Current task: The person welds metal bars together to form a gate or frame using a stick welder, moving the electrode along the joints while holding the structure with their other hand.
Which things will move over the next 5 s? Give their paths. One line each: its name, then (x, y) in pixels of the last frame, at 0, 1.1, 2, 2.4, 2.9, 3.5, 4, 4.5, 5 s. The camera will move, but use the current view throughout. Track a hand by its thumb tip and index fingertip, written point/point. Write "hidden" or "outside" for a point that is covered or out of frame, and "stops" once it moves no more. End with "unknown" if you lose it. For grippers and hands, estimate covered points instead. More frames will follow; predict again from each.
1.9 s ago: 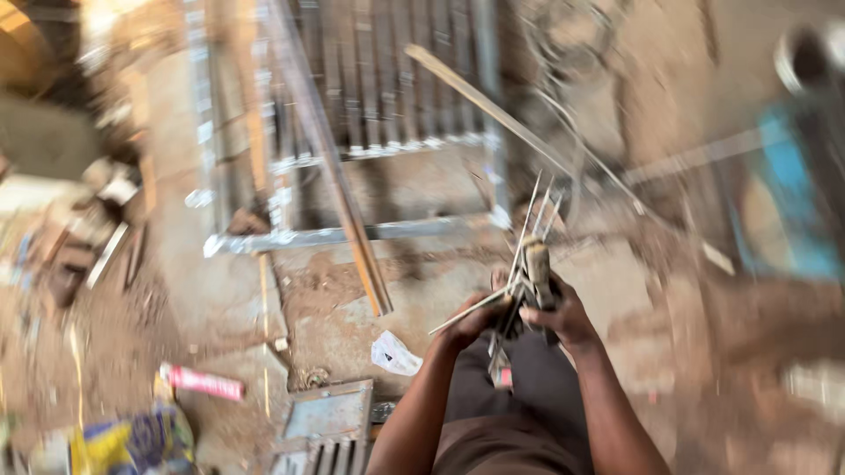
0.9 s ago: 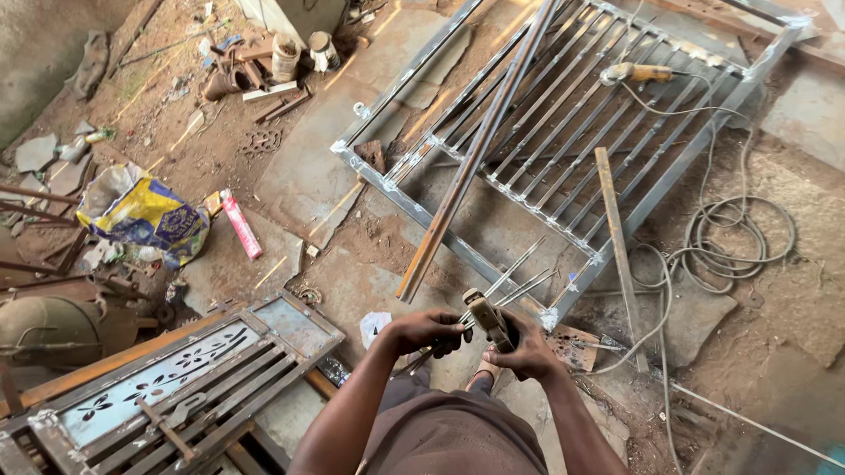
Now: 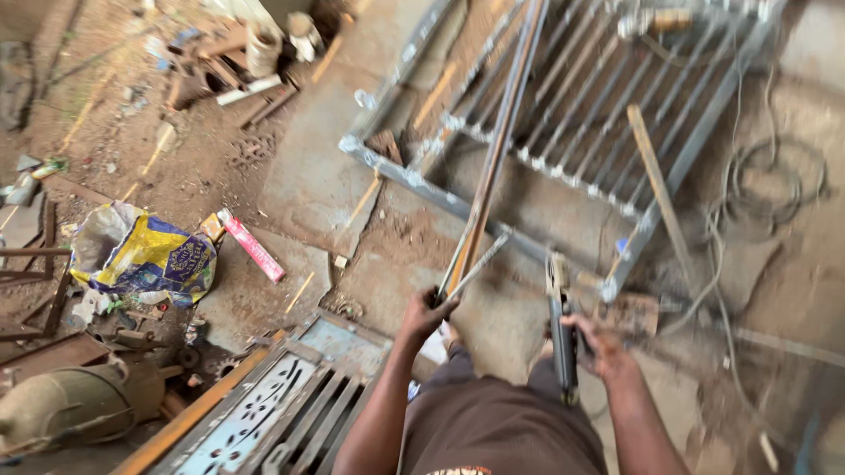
welding electrode holder: (561, 323) (547, 277) (537, 298) (511, 333) (494, 337) (504, 339) (501, 335) stops
bunch of spare welding rods: (466, 267) (475, 229) (457, 243) (383, 215) (475, 333) (518, 339) (517, 337) (512, 340) (513, 343)
single welding rod: hidden hidden (438, 273) (434, 268) (490, 274) (505, 305) stops
left hand: (456, 304)/(448, 307) (442, 248)/(430, 248) (433, 260)/(431, 258) (378, 247)/(374, 252) (448, 344)/(448, 340) (478, 345)/(481, 329) (481, 345)/(482, 326) (484, 342)/(483, 327) (487, 347)/(492, 331)
right hand: (564, 322)/(557, 322) (548, 300)/(543, 282) (533, 292)/(526, 294) (500, 329)/(506, 327) (469, 338)/(491, 332) (482, 343)/(496, 345) (495, 336)/(490, 337) (497, 333)/(493, 334) (507, 333)/(494, 333)

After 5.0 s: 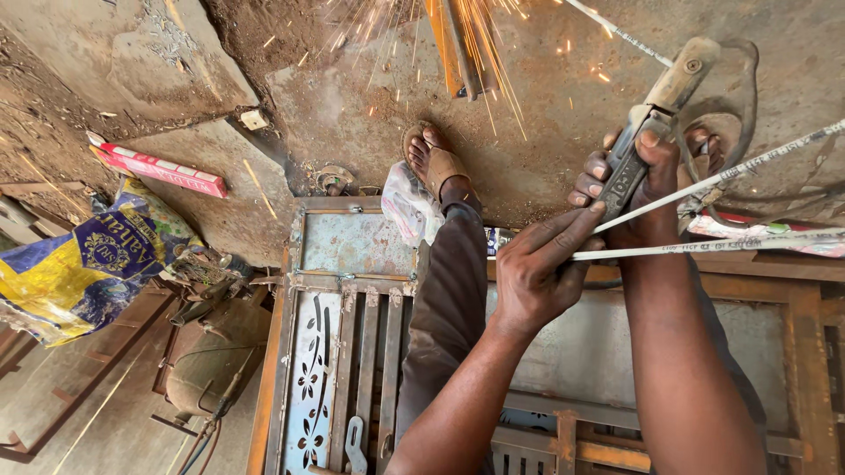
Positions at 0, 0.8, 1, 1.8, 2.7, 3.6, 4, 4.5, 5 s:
welding electrode holder: (643, 132) (636, 137) (635, 139) (637, 137) (654, 203) (648, 200) (655, 195) stops
bunch of spare welding rods: (687, 222) (688, 220) (686, 220) (682, 219) (697, 254) (723, 254) (715, 282) (723, 276) (720, 275)
single welding rod: (614, 29) (609, 38) (605, 40) (617, 42) (651, 91) (581, 98) (583, 92) (583, 94) (587, 98)
left hand: (596, 245)/(598, 205) (583, 249)/(601, 209) (575, 255)/(601, 211) (572, 254)/(600, 211) (573, 282)/(574, 266) (609, 289)/(614, 267) (615, 287)/(618, 268) (630, 286)/(628, 263) (630, 284)/(630, 262)
right hand: (652, 136)/(611, 140) (651, 139)/(606, 148) (649, 141)/(604, 153) (653, 135)/(606, 150) (627, 224)/(624, 206) (642, 203)/(622, 206) (647, 204)/(626, 205) (650, 200)/(626, 201) (651, 197)/(624, 200)

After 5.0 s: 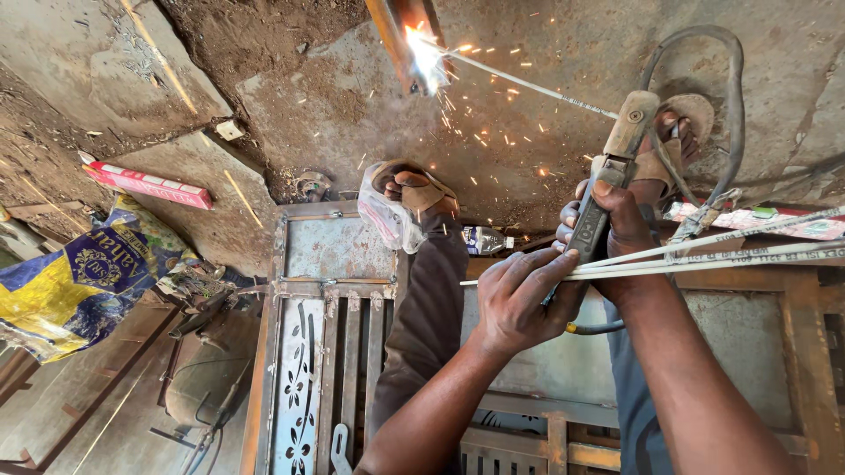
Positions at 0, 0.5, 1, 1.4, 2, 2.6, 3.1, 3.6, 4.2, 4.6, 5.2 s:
welding electrode holder: (607, 182) (607, 180) (607, 179) (607, 177) (606, 176) (606, 174) (617, 105) (491, 10) outside outside outside
bunch of spare welding rods: (667, 260) (664, 260) (662, 261) (659, 260) (654, 260) (650, 260) (614, 169) (404, 5) (425, 43) outside outside
single welding rod: (531, 84) (524, 83) (526, 85) (528, 86) (526, 85) (531, 84) hidden hidden outside outside outside
left hand: (580, 274)/(574, 251) (578, 275)/(572, 250) (578, 276)/(571, 251) (578, 276)/(571, 250) (575, 277)/(567, 251) (568, 276)/(563, 253) (519, 233)/(505, 208) (396, 72)/(373, 41) (367, 135)/(356, 122) (497, 1)/outside outside
right hand: (602, 183)/(581, 188) (600, 184)/(579, 188) (600, 185)/(579, 188) (600, 185)/(580, 188) (597, 184)/(579, 186) (597, 187)/(583, 185) (570, 135)/(587, 118) outside outside outside outside

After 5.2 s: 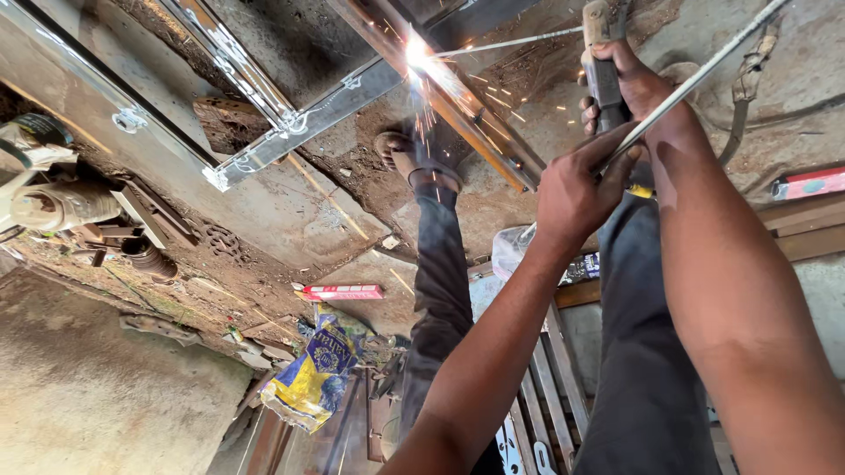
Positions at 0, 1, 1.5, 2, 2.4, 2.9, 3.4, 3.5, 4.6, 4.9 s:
welding electrode holder: (605, 77) (594, 78) (590, 82) (583, 82) (579, 83) (514, 16) (484, 48) stops
bunch of spare welding rods: (667, 106) (663, 106) (654, 107) (630, 96) (606, 83) (495, 36) (456, 61) stops
left hand: (636, 151)/(634, 121) (650, 143)/(642, 121) (640, 144)/(633, 120) (616, 139)/(604, 111) (590, 137)/(576, 112) (498, 77)/(478, 46) (462, 89)/(444, 59) (463, 85)/(445, 58) (468, 88)/(445, 54) (468, 90)/(445, 56)
right hand: (597, 51)/(587, 75) (588, 57)/(581, 81) (583, 61)/(577, 86) (577, 66)/(574, 78) (566, 76)/(569, 84) outside (471, 4)/(475, 10) outside/(480, 6) (465, 0)/(469, 2) (464, 4)/(469, 4)

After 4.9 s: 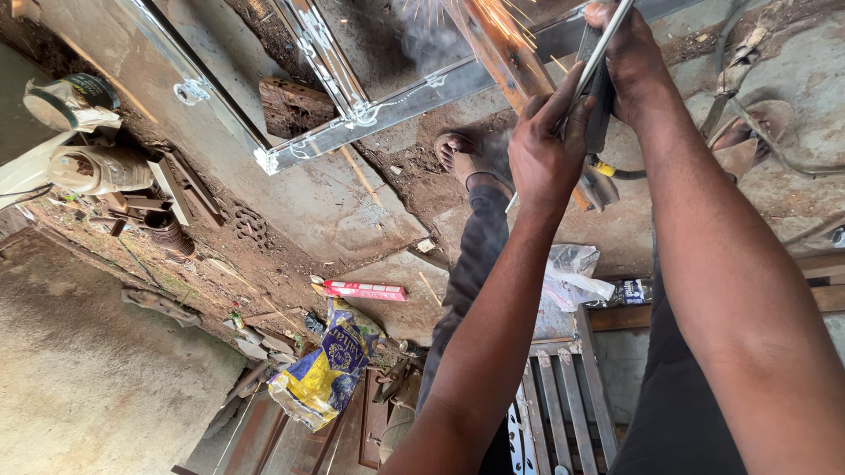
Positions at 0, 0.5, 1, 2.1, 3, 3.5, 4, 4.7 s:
welding electrode holder: (599, 59) (598, 62) (597, 60) (330, 133) outside outside outside outside
bunch of spare welding rods: (590, 69) (587, 72) (583, 67) (324, 151) outside outside outside outside
single welding rod: hidden hidden hidden (225, 102) outside outside outside outside
left hand: (594, 100)/(577, 63) (590, 101)/(575, 64) (585, 103)/(567, 65) (385, 230)/(364, 209) (355, 9)/(316, 3) outside outside outside
right hand: (595, 14)/(590, 15) (592, 15)/(591, 12) (587, 18)/(591, 11) (330, 225)/(349, 129) outside outside outside outside

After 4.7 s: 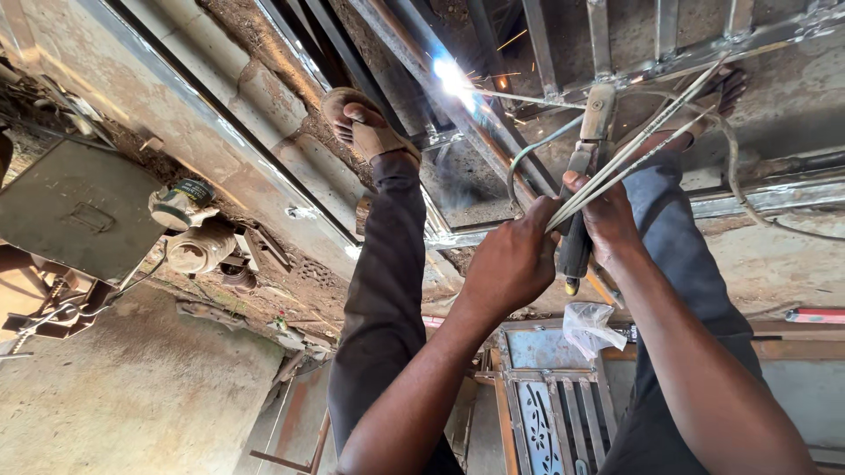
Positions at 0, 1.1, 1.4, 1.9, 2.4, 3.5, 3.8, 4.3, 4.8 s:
welding electrode holder: (585, 169) (571, 155) (572, 151) (571, 151) (570, 157) outside outside outside outside
bunch of spare welding rods: (623, 156) (578, 121) (580, 121) (572, 126) (571, 129) outside outside outside outside
single welding rod: (531, 99) (520, 97) (522, 96) (519, 98) (520, 101) outside outside outside outside
left hand: (550, 240)/(556, 202) (556, 198)/(532, 194) (556, 196)/(534, 195) (549, 201)/(530, 200) (546, 204)/(527, 202) (429, 55)/(406, 33) stops
right hand: (571, 179)/(576, 178) (551, 168)/(558, 155) (552, 164)/(562, 152) (547, 168)/(559, 154) (547, 171)/(560, 150) (451, 4)/outside (454, 2)/outside stops

